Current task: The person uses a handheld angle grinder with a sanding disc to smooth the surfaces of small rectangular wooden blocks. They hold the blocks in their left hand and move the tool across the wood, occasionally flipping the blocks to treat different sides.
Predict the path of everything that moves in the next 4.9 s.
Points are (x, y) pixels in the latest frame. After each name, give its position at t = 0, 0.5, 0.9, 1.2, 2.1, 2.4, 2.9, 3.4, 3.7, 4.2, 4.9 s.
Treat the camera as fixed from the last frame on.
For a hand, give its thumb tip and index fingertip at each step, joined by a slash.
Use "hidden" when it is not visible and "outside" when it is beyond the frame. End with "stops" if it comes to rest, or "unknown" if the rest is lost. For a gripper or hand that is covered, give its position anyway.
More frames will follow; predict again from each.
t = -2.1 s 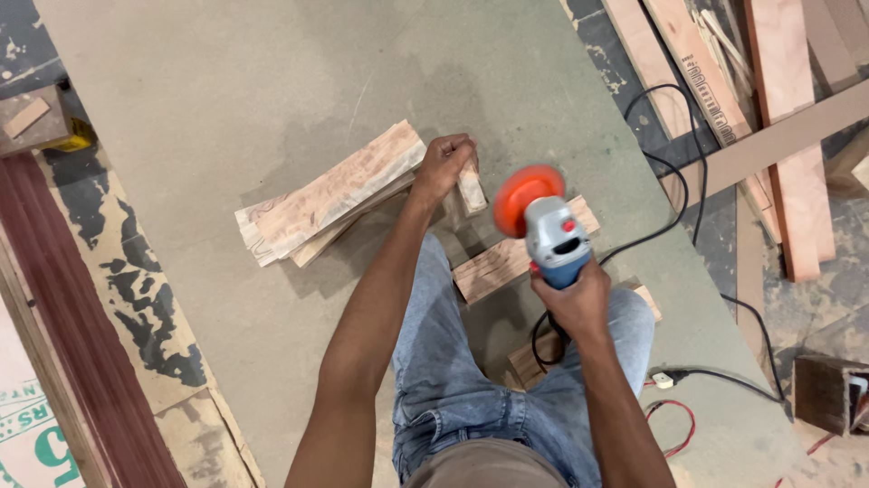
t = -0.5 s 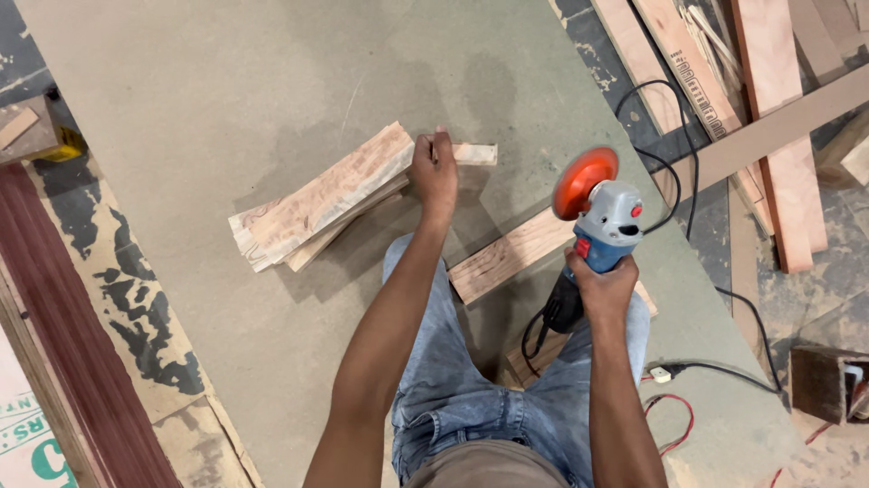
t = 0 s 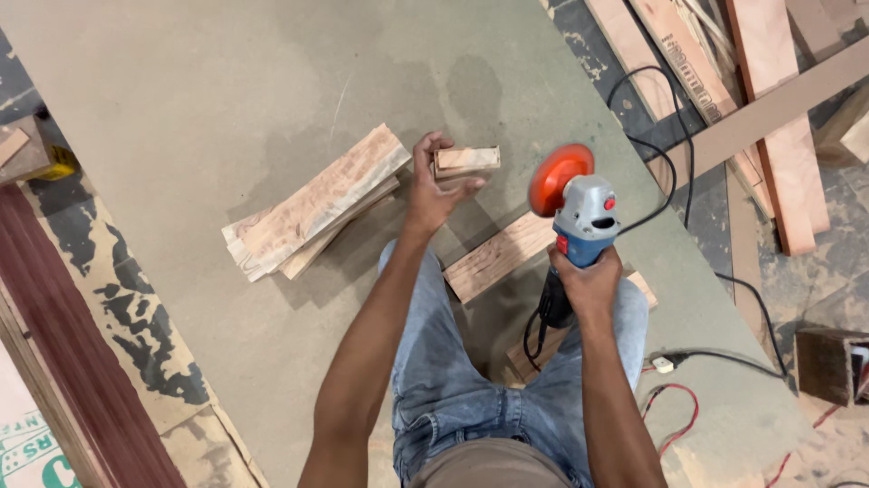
blue and silver angle grinder with orange sanding disc: (582, 230) (548, 225) (551, 219) (563, 218) (630, 207) (639, 209) (654, 225) (635, 243) (616, 235) (592, 250) (556, 262)
wooden block with pale grey edge: (466, 163) (466, 170) (467, 166) (466, 169) (432, 109) (415, 107) stops
wooden block with wavy pinkish grain: (511, 252) (511, 252) (511, 252) (511, 252) (511, 252) (511, 252) (530, 175) (483, 198) (473, 172) (489, 210) (489, 282)
left hand: (476, 182)/(439, 140) (464, 185)/(456, 161) (462, 185)/(453, 164) (460, 183)/(450, 161) (437, 85)/(419, 83) (550, 194)/(523, 159) (558, 172)/(531, 124) (451, 120)/(494, 104) (431, 106)/(478, 81) (468, 138)/(465, 141) (489, 261)/(491, 288)
right hand: (552, 247)/(576, 235) (529, 248)/(561, 227) (529, 246)/(561, 221) (539, 240)/(568, 225) (611, 213)/(620, 205) (625, 207)/(629, 206) (644, 219)/(644, 218) (631, 237)/(618, 231) (626, 235)/(599, 225) (601, 265)/(571, 249) (564, 255)/(539, 254)

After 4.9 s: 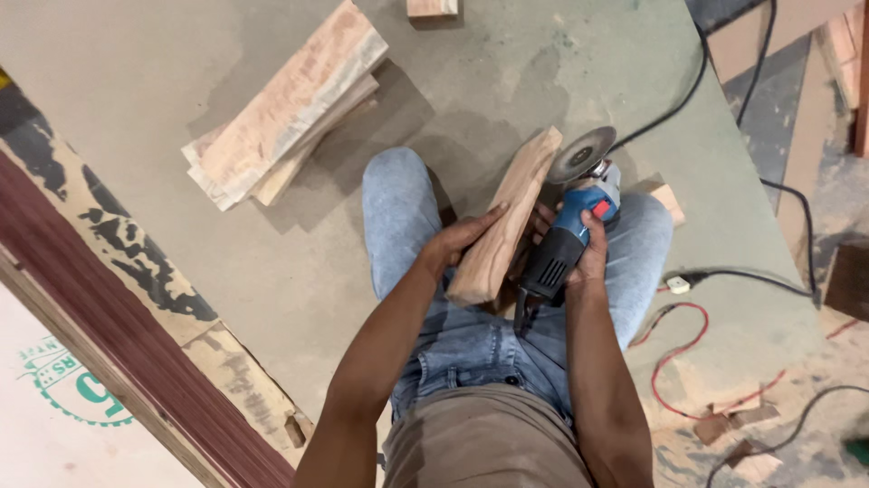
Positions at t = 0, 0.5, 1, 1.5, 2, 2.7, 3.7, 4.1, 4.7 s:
blue and silver angle grinder with orange sanding disc: (577, 217) (617, 207) (627, 197) (604, 198) (592, 176) (617, 164) (761, 196) (764, 190) (665, 184)
wooden block with wavy pinkish grain: (505, 217) (514, 126) (502, 111) (483, 164) (509, 156) (528, 146) (519, 129) (501, 136) (505, 136)
left hand: (500, 206)/(503, 232) (504, 131)/(493, 135) (455, 110)/(489, 114) (475, 166)/(492, 169) (485, 154)/(509, 159) (516, 172)/(511, 134) (482, 188)/(536, 175) (496, 184)/(477, 119) (487, 181)/(484, 148)
right hand: (587, 212)/(560, 203) (632, 210)/(594, 186) (643, 207)/(608, 171) (608, 212)/(580, 178) (591, 193)/(564, 161) (619, 176)/(596, 149) (815, 211)/(741, 166) (818, 186)/(737, 164) (654, 252)/(727, 194)

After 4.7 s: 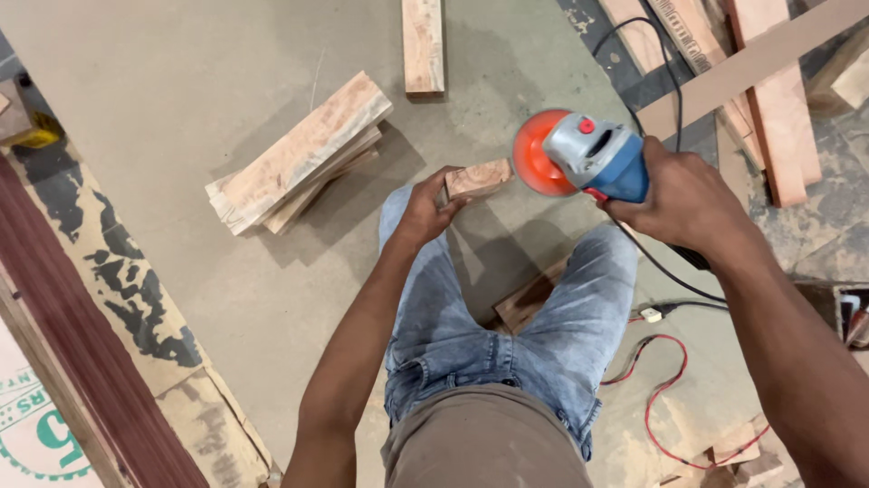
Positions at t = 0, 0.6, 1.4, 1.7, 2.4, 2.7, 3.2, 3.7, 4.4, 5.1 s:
blue and silver angle grinder with orange sanding disc: (600, 160) (569, 166) (584, 167) (554, 171) (598, 148) (543, 171) (579, 154) (515, 182) (748, 53) (599, 146)
wooden block with wavy pinkish grain: (477, 182) (475, 181) (475, 177) (467, 182) (482, 175) (466, 179) (477, 174) (479, 171) (482, 167) (477, 164)
left hand: (468, 199)/(463, 173) (470, 197)/(465, 169) (468, 196)/(465, 170) (468, 198)/(466, 171) (472, 194)/(467, 167) (466, 197)/(467, 166) (467, 194)/(465, 166) (464, 199)/(468, 168) (467, 189)/(463, 166) (470, 179)/(460, 157)
right hand: (606, 209)/(644, 162) (593, 219)/(618, 168) (607, 219)/(633, 174) (577, 222)/(602, 170) (608, 202)/(650, 156) (569, 222)/(591, 166) (599, 211)/(631, 165) (548, 229)/(566, 181) (702, 99)/(773, 63) (567, 189)/(616, 151)

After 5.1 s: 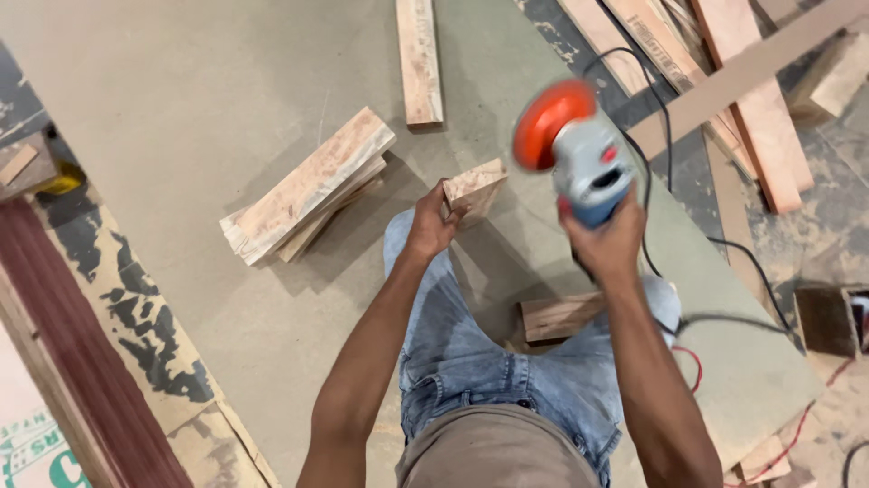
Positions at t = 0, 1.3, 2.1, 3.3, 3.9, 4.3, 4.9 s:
blue and silver angle grinder with orange sanding disc: (588, 165) (517, 221) (512, 224) (564, 207) (535, 217) (526, 220) (549, 212)
wooden block with wavy pinkish grain: (474, 188) (447, 196) (446, 196) (467, 188) (457, 195) (453, 195) (465, 195)
left hand: (468, 203)/(458, 183) (455, 216)/(448, 182) (451, 218)/(447, 183) (456, 217)/(451, 190) stops
right hand: (561, 207)/(604, 169) (516, 259)/(546, 209) (514, 260)/(544, 203) (549, 241)/(583, 204) (531, 253)/(563, 195) (524, 257)/(554, 198) (539, 245)/(575, 193)

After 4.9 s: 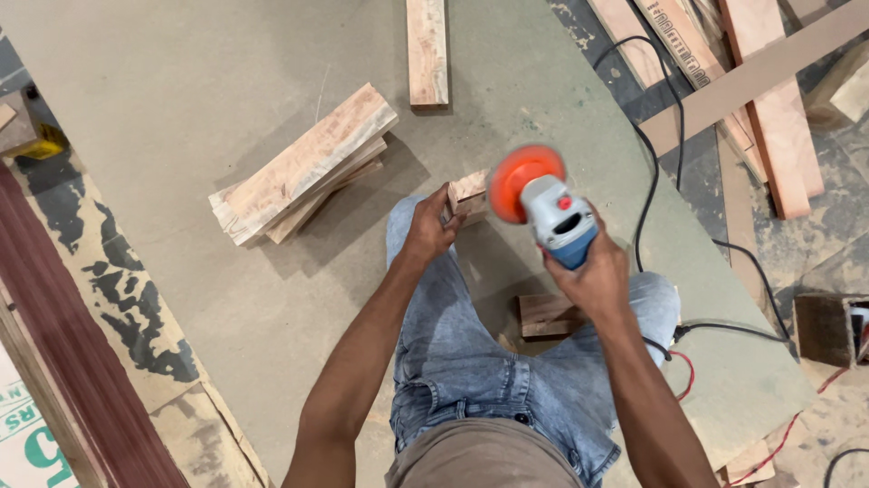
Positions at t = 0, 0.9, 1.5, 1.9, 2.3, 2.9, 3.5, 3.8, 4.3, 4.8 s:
blue and silver angle grinder with orange sanding disc: (557, 217) (571, 218) (567, 218) (571, 211) (521, 232) (538, 225) (599, 214) (584, 221) (594, 214) (615, 232)
wooden block with wavy pinkish grain: (470, 192) (476, 193) (474, 192) (475, 192) (452, 197) (458, 192) (482, 200) (479, 196) (479, 193) (499, 204)
left hand: (462, 216)/(451, 181) (459, 217)/(450, 184) (460, 218)/(450, 185) (463, 217)/(451, 184) (457, 221)/(448, 182) (455, 218)/(447, 182) (463, 220)/(459, 193) (464, 219)/(458, 190) (463, 218)/(456, 189) (477, 218)/(481, 195)
right hand: (544, 251)/(585, 199) (555, 249)/(593, 207) (552, 251)/(592, 206) (556, 249)/(596, 201) (524, 266)/(557, 204) (533, 261)/(566, 203) (575, 243)/(611, 216) (566, 255)/(606, 212) (573, 250)/(615, 211) (590, 261)/(626, 244)

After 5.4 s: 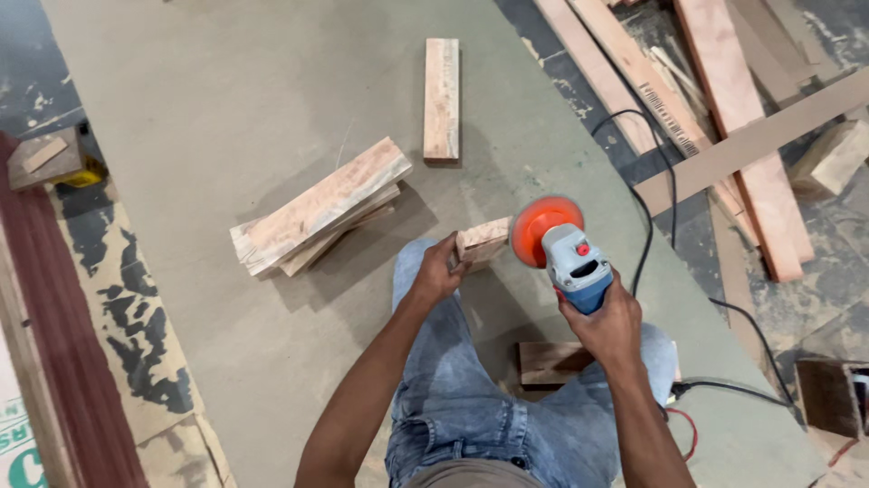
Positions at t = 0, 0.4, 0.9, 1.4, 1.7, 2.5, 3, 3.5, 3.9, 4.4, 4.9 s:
blue and silver angle grinder with orange sanding disc: (574, 263) (533, 268) (615, 239) (763, 141) (724, 175) (610, 250) (534, 273) (521, 270) (578, 248) (518, 267) (546, 259)
wooden block with wavy pinkish grain: (483, 240) (468, 240) (489, 233) (483, 233) (474, 223) (484, 232) (467, 231) (458, 233) (482, 223) (458, 234) (471, 230)
left hand: (467, 263)/(464, 240) (467, 262)/(468, 233) (470, 254)/(461, 221) (498, 237)/(495, 195) (474, 203)/(467, 201) (476, 251)/(478, 220) (471, 251)/(476, 216) stops
right hand: (559, 294)/(599, 261) (533, 303)/(563, 248) (593, 271)/(632, 248) (729, 186)/(785, 151) (682, 206)/(730, 183) (581, 275)/(643, 232) (529, 303)/(571, 246) (522, 306)/(559, 241) (557, 278)/(616, 226) (520, 303)/(557, 239) (537, 293)/(585, 232)

